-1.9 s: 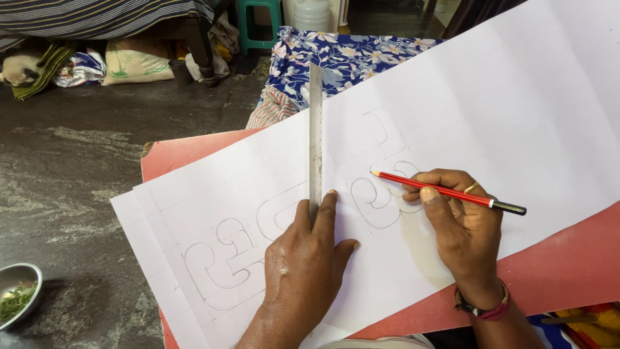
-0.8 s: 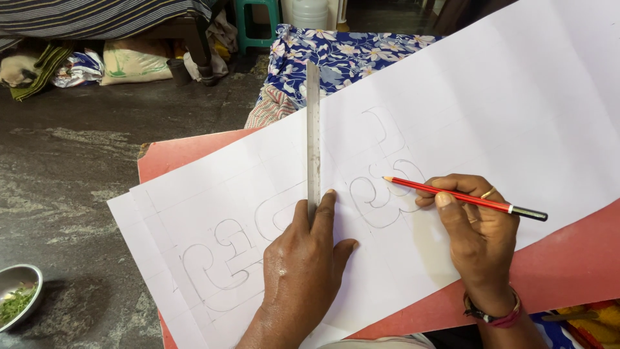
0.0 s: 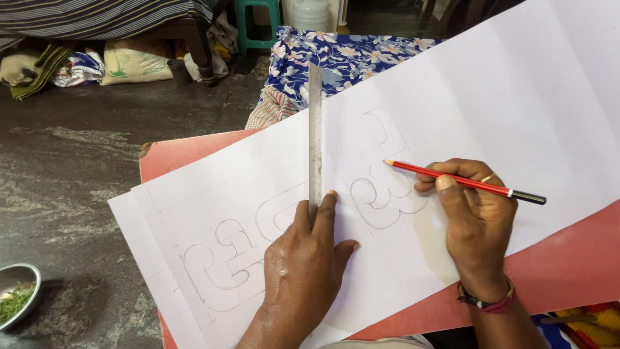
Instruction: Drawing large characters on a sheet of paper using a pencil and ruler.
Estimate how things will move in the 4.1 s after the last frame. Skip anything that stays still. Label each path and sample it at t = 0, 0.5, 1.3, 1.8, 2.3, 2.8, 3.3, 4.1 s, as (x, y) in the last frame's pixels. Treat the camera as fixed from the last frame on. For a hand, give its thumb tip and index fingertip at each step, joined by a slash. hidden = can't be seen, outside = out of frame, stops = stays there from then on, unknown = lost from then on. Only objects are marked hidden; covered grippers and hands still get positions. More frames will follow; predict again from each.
red pencil with black end: (464, 181) (456, 183) (461, 189) (465, 194) (464, 199) (459, 201) (451, 198) (445, 185)
right hand: (442, 178)/(435, 169) (435, 179)/(429, 169) (441, 185)/(433, 175) (443, 190)/(437, 180) (442, 196)/(436, 184) (436, 199)/(431, 188) (429, 197)/(423, 185) (424, 184)/(418, 173)

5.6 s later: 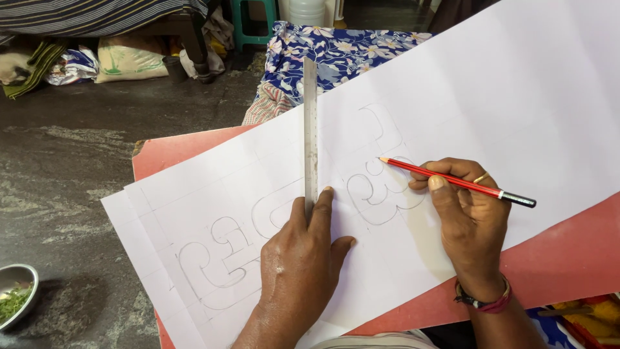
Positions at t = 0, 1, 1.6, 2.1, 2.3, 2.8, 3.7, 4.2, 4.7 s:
red pencil with black end: (457, 181) (465, 189) (465, 191) (463, 190) (465, 192) (462, 197) (466, 189) (456, 180) (466, 244)
left hand: (348, 246)/(324, 188) (348, 245)/(324, 187) (349, 245)/(323, 187) (349, 245)/(324, 188) (349, 245)/(324, 187) (349, 244)/(325, 187) (349, 246)/(325, 188) (349, 246)/(324, 189) (334, 232)/(323, 192)
right hand: (436, 177)/(430, 167) (443, 184)/(437, 174) (442, 188)/(436, 176) (442, 187)/(436, 176) (443, 187)/(436, 177) (439, 194)/(434, 182) (444, 184)/(438, 173) (436, 177)/(429, 167) (440, 246)/(440, 222)

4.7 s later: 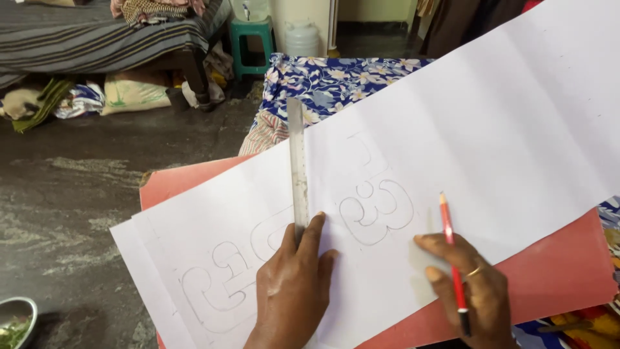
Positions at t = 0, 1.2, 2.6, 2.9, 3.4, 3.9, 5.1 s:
red pencil with black end: (453, 262) (440, 273) (378, 286) (383, 289) (428, 263) (394, 247) (376, 231)
steel ruler: (298, 176) (96, 233) (308, 203) (311, 201) (315, 198) stops
left hand: (329, 255)/(317, 216) (154, 281)/(112, 262) (323, 227)/(293, 187) (337, 261)/(298, 198) (342, 261)/(303, 194) (343, 257)/(302, 194) (345, 254)/(302, 192)
right hand: (429, 265)/(428, 242) (414, 277)/(419, 248) (359, 307)/(355, 271) (361, 319)/(360, 280) (411, 256)/(396, 231) (377, 242)/(374, 226) (359, 230)/(358, 210)

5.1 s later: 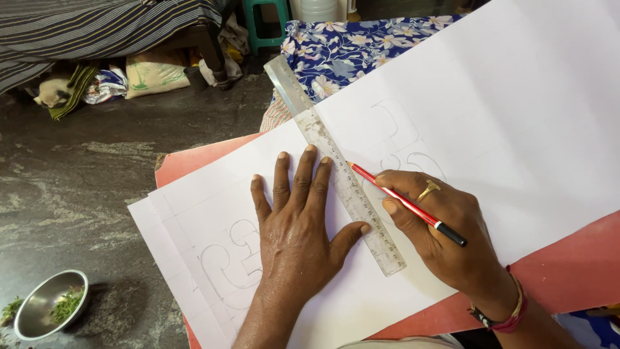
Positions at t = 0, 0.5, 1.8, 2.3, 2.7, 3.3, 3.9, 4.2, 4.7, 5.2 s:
red pencil with black end: (406, 203) (469, 225) (480, 261) (460, 264) (453, 267) (450, 265) (442, 269) (444, 270) stops
steel ruler: (335, 165) (336, 172) (258, 207) (183, 188) (141, 187) (156, 146) (136, 121) (71, 143) (293, 206) (343, 209)
left hand: (370, 227)/(323, 163) (368, 230)/(317, 167) (224, 281)/(220, 235) (185, 271)/(174, 259) (147, 268)/(137, 257) (176, 228)/(140, 205) (152, 199)/(120, 179) (133, 241)/(107, 244) (278, 298)/(297, 272) (342, 308)/(335, 255)
right hand: (387, 202)/(385, 180) (448, 220)/(439, 198) (447, 289)/(454, 241) (427, 300)/(440, 246) (419, 299)/(435, 248) (417, 296)/(435, 247) (417, 295)/(426, 254) stops

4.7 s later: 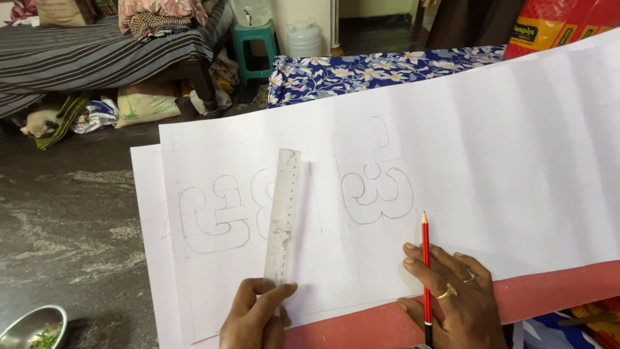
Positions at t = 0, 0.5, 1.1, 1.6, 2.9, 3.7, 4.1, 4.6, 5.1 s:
red pencil with black end: (426, 278) (428, 279) (431, 282) (420, 197) (407, 198) stops
steel ruler: (284, 223) (332, 225) (282, 176) (259, 169) stops
long white paper with drawn characters: (401, 176) (401, 176) (394, 199) (395, 205) stops
left hand: (270, 314)/(289, 287) (332, 321)/(324, 268) (256, 246)/(266, 221) (291, 264)/(261, 214) (290, 271)/(259, 216) (291, 271)/(260, 216) stops
right hand: (400, 305)/(412, 261) (401, 303)/(411, 262) (420, 288)/(404, 265) (393, 199)/(387, 197) (380, 196)/(377, 187) (382, 192)/(378, 185) stops

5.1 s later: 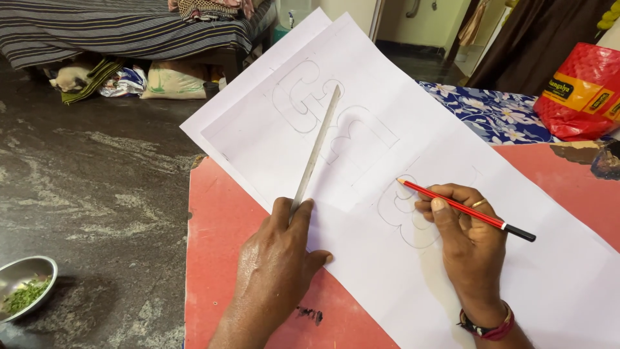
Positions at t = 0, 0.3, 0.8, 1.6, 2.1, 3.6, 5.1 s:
red pencil with black end: (466, 209) (468, 208) (460, 212) (454, 217) (458, 218) (466, 232) (394, 300)
right hand: (438, 201)/(435, 192) (439, 201)/(435, 191) (431, 207)/(426, 197) (428, 217)/(420, 206) (431, 217)/(422, 208) (438, 233)/(427, 222) (380, 327)/(381, 288)

